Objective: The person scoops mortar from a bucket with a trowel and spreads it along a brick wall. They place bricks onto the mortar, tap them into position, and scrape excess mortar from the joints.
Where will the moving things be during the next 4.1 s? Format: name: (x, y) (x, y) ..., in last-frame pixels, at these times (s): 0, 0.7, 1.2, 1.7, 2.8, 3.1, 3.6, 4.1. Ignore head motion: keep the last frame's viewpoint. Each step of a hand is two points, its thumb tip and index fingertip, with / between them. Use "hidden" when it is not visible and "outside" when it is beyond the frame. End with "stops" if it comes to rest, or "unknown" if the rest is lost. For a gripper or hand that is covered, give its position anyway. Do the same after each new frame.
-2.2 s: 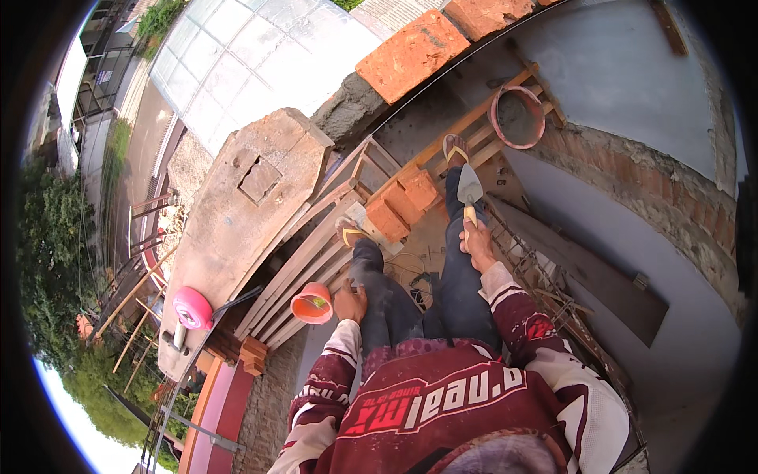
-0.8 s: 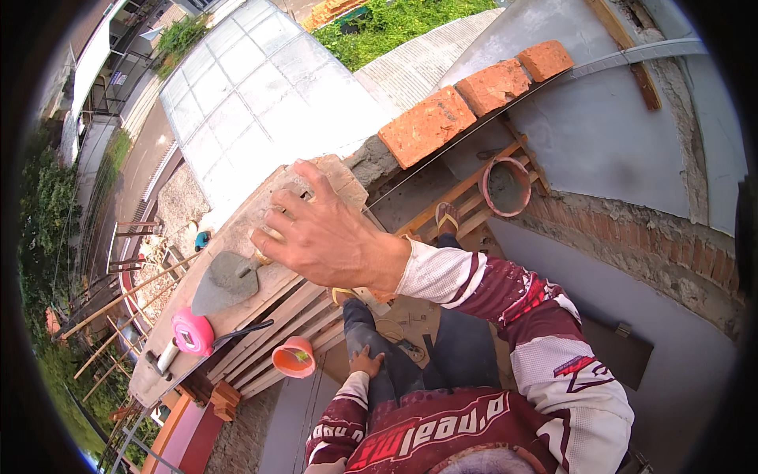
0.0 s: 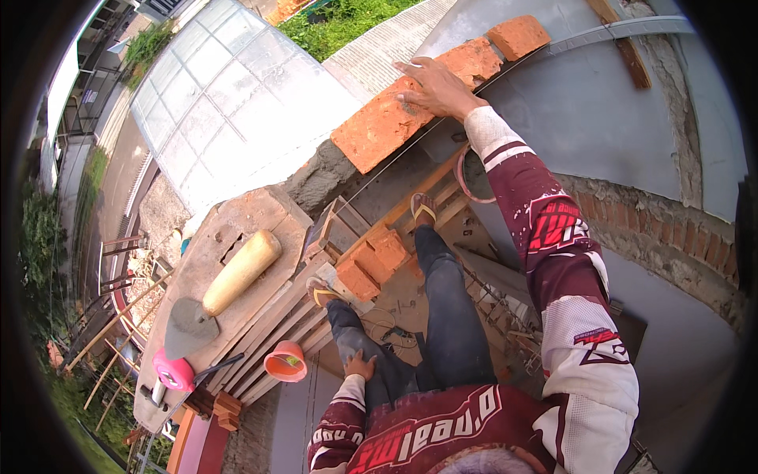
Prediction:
white-handled hammer: (158, 392) (158, 392) (158, 392) (158, 392) (145, 342) (189, 432) outside outside
broken orange brick piece: (358, 281) (358, 281) (358, 283) (358, 286) (310, 394) (331, 417) (368, 447) (392, 444)
left hand: (376, 357)/(360, 348) (377, 360)/(361, 351) (347, 369)/(326, 357) (336, 334)/(320, 330) (310, 410)/(309, 397) (338, 435)/(332, 424) (386, 462)/(375, 457) (412, 453)/(402, 453)
right hand: (403, 93)/(403, 65) (405, 139)/(414, 116) (387, 262)/(401, 237) (363, 303)/(355, 262) (151, 343)/(143, 332) (200, 434)/(202, 423) outside outside

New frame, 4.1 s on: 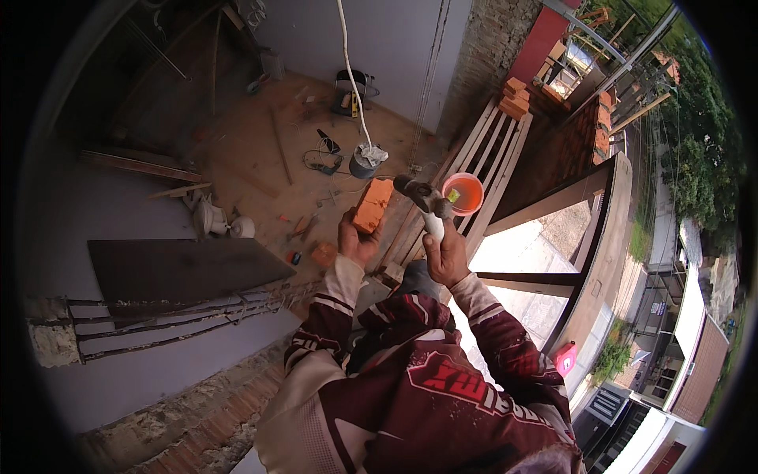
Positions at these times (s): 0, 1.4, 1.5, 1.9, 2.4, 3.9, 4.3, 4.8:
white-handled hammer: (430, 217) (469, 186) (486, 202) (408, 194) (399, 213) (411, 442) (399, 420) (370, 400)
broken orange brick piece: (373, 205) (354, 208) (353, 205) (341, 221) (335, 212) (436, 413) (422, 400) (444, 399)
left hand: (350, 208)/(362, 203) (334, 210)/(344, 204) (332, 209)/(344, 204) (322, 222)/(333, 218) (314, 207)/(324, 202) (438, 405)/(435, 400) (423, 397)/(417, 393) (444, 398)/(443, 395)
right hand: (425, 237)/(433, 230) (453, 220)/(448, 199) (456, 232)/(451, 208) (407, 216)/(414, 205) (402, 228)/(415, 226) (425, 418)/(414, 419) (413, 405)/(404, 401) (380, 386)/(373, 381)

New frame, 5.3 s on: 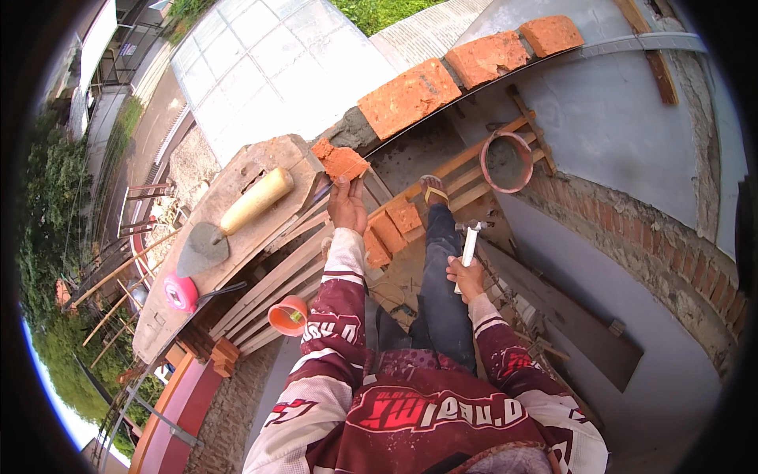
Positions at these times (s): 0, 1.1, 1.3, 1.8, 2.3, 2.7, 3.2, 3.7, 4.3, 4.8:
white-handled hammer: (469, 246) (371, 161) (336, 159) (342, 169) (356, 167) (341, 159) (349, 166) (408, 178) (449, 225) (417, 202)
broken orange brick piece: (340, 160) (333, 149) (330, 152) (331, 147) (334, 150) (338, 145) (340, 143) (338, 146) (336, 145) (331, 146)
left hand: (341, 177)/(342, 169) (328, 165)/(328, 164) (327, 164)/(331, 162) (334, 167)/(337, 162) (331, 167)/(338, 164) (337, 163)/(341, 158) (337, 161)/(344, 159) (333, 160)/(342, 160) (352, 159)/(320, 132) (348, 140)/(314, 130)
right hand: (450, 258)/(455, 261) (385, 185)/(387, 158) (358, 178)/(347, 148) (359, 193)/(352, 161) (367, 196)/(366, 165) (361, 184)/(353, 154) (368, 187)/(364, 156) (412, 205)/(421, 176) (447, 245)/(453, 229) (412, 224)/(418, 205)

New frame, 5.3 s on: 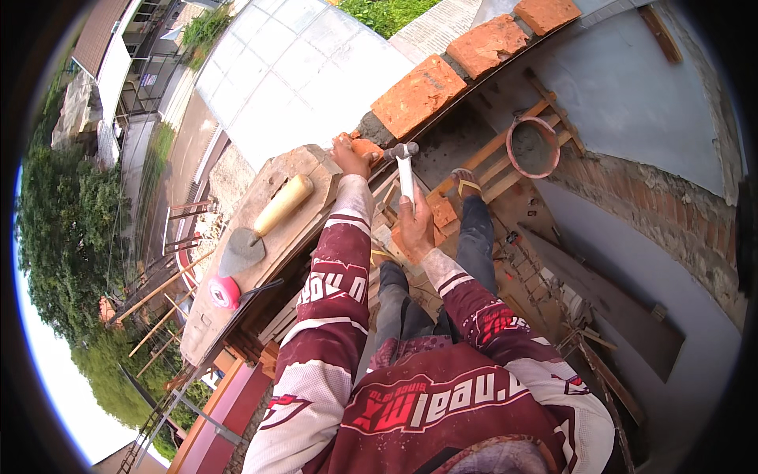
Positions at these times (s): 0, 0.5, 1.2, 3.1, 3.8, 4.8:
white-handled hammer: (405, 174) (476, 212) (477, 193) (207, 320) stops
left hand: (378, 156)/(336, 135) (366, 155)/(337, 135) (398, 334)/(379, 323) outside outside (362, 337)/(351, 330)
right hand: (403, 198)/(412, 178) (476, 228)/(479, 220) (482, 208)/(486, 205) (422, 233)/(418, 216) (439, 244)/(446, 224) (495, 196)/(502, 192)

